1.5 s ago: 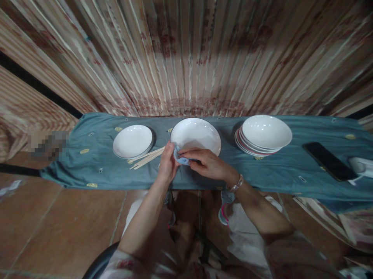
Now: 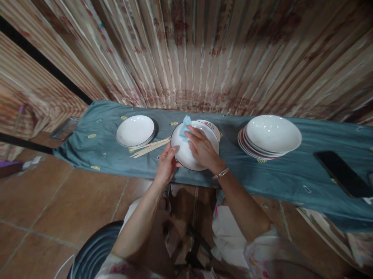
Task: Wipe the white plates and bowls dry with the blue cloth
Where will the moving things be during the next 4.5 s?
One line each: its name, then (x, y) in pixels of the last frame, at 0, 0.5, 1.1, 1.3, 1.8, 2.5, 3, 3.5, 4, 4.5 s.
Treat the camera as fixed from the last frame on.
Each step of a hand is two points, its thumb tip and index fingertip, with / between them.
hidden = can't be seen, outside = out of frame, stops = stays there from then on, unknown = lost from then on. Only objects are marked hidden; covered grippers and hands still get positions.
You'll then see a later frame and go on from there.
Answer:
white plate with dark rim: (195, 145) (195, 136) (210, 139) (206, 139) (188, 130) (188, 133) (195, 138) (187, 131) (187, 132) (198, 140)
light blue cloth: (185, 128) (197, 142) (205, 121) (189, 128) (176, 145) (200, 129) (204, 122) (202, 129) (185, 145) (182, 133)
left hand: (178, 147)/(179, 138) (179, 139)/(178, 131) (194, 139)/(192, 133) (189, 139)/(189, 133) (171, 133)/(173, 132) (172, 134)/(173, 128) (179, 136)/(180, 131) (172, 133)/(172, 126) (171, 134)/(173, 128) (180, 140)/(183, 133)
right hand: (189, 142)/(181, 135) (205, 149)/(198, 151) (208, 137)/(202, 128) (195, 141)/(187, 133) (188, 154)/(177, 154) (207, 140)/(199, 138) (211, 134)/(205, 123) (209, 140)/(202, 133) (192, 155)/(185, 153) (186, 147)/(182, 135)

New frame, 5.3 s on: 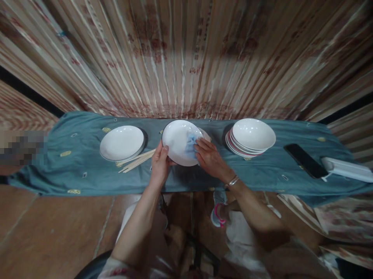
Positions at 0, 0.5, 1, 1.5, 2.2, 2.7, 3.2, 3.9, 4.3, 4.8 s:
white plate with dark rim: (184, 143) (183, 142) (192, 147) (189, 147) (181, 143) (188, 147) (178, 144) (174, 146) (182, 140) (191, 159)
light blue cloth: (192, 144) (174, 151) (176, 140) (191, 133) (177, 150) (173, 146) (184, 144) (179, 156) (206, 153) (213, 147)
left hand: (169, 145)/(168, 137) (169, 145)/(168, 137) (176, 149)/(177, 142) (173, 148)/(174, 142) (165, 146)/(165, 138) (171, 148)/(173, 142) (162, 146)/(163, 139) (149, 144)/(158, 144) (154, 144)/(154, 139) (160, 148)/(165, 153)
right hand: (196, 154)/(191, 147) (183, 164)/(175, 158) (181, 156)/(176, 143) (196, 146)/(194, 135) (184, 161)/(178, 152) (179, 158)/(175, 146) (184, 159)/(185, 148) (187, 167)/(179, 164) (192, 156)/(195, 157) unknown

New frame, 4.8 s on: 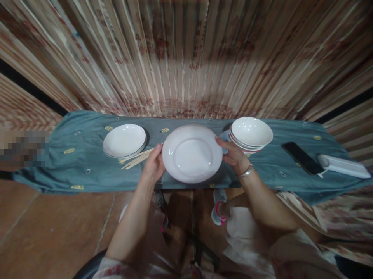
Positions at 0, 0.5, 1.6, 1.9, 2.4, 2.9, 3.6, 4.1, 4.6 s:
white plate with dark rim: (192, 154) (195, 162) (187, 156) (188, 154) (186, 152) (185, 150) (195, 165) (193, 163) (192, 159)
light blue cloth: (213, 142) (218, 138) (187, 131) (179, 138) (200, 134) (201, 136) (203, 139) (182, 139) hidden
left hand: (162, 143)/(167, 149) (183, 161)/(182, 156) (186, 158)/(184, 157) (187, 158)/(186, 156) (184, 156)/(183, 155) (181, 155)/(178, 147) (189, 161)/(188, 157) (193, 163)/(191, 159) (192, 163)/(191, 158)

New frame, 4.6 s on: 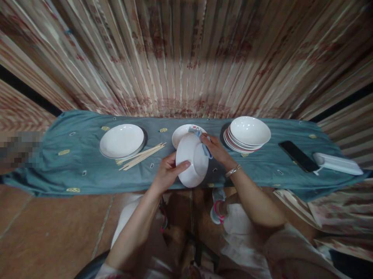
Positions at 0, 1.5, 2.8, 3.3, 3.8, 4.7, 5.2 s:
white plate with dark rim: (192, 160) (194, 163) (195, 167) (192, 159) (193, 162) (191, 162) (176, 151)
light blue cloth: hidden (187, 134) (188, 136) (200, 138) (199, 136) (192, 134) (187, 139)
left hand: (192, 163)/(190, 158) (196, 165)/(193, 165) (195, 167)/(191, 165) (193, 163)/(189, 161) (183, 161)/(187, 165) (190, 162)/(188, 161) (173, 150)/(172, 146)

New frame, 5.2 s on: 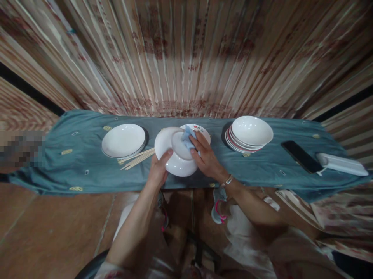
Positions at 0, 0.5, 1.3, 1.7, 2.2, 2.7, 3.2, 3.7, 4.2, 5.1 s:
white plate with dark rim: (177, 151) (177, 154) (171, 150) (173, 152) (183, 155) (176, 152) (165, 147) (168, 147) (179, 155) (181, 152)
light blue cloth: (188, 139) (176, 147) (183, 148) (172, 162) (178, 144) (188, 145) (184, 152) (174, 159) (177, 146) (202, 143)
left hand: (174, 150)/(173, 146) (173, 149)/(174, 146) (166, 146)/(168, 143) (166, 146)/(170, 145) (176, 154)/(178, 155) (166, 148)/(171, 148) (153, 144)/(160, 138) (160, 146)/(166, 144) (174, 155)/(176, 154) (171, 153)/(175, 152)
right hand: (192, 151)/(188, 136) (181, 164)/(173, 147) (188, 161)/(183, 146) (181, 171)/(170, 158) (184, 153)/(178, 137) (191, 144)/(187, 137) (186, 159)/(186, 142) (177, 171)/(176, 150) (180, 159)/(171, 139) (197, 143)/(192, 137)

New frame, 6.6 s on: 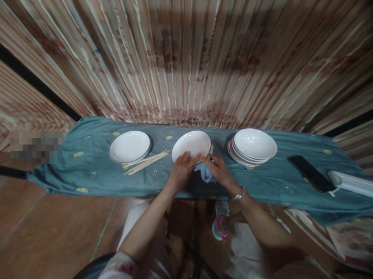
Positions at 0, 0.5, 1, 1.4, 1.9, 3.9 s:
light blue cloth: (205, 170) (208, 168) (211, 168) (211, 170) (211, 173) (148, 159)
left hand: (193, 166)/(200, 156) (193, 165)/(196, 150) (191, 166)/(194, 160) (191, 165)/(194, 161) (194, 167)/(194, 154) (126, 160)/(115, 151)
right hand: (200, 157)/(204, 165) (208, 158)/(207, 166) (208, 156)/(213, 167) (207, 157)/(212, 166) (204, 160)/(203, 170) (146, 148)/(146, 137)

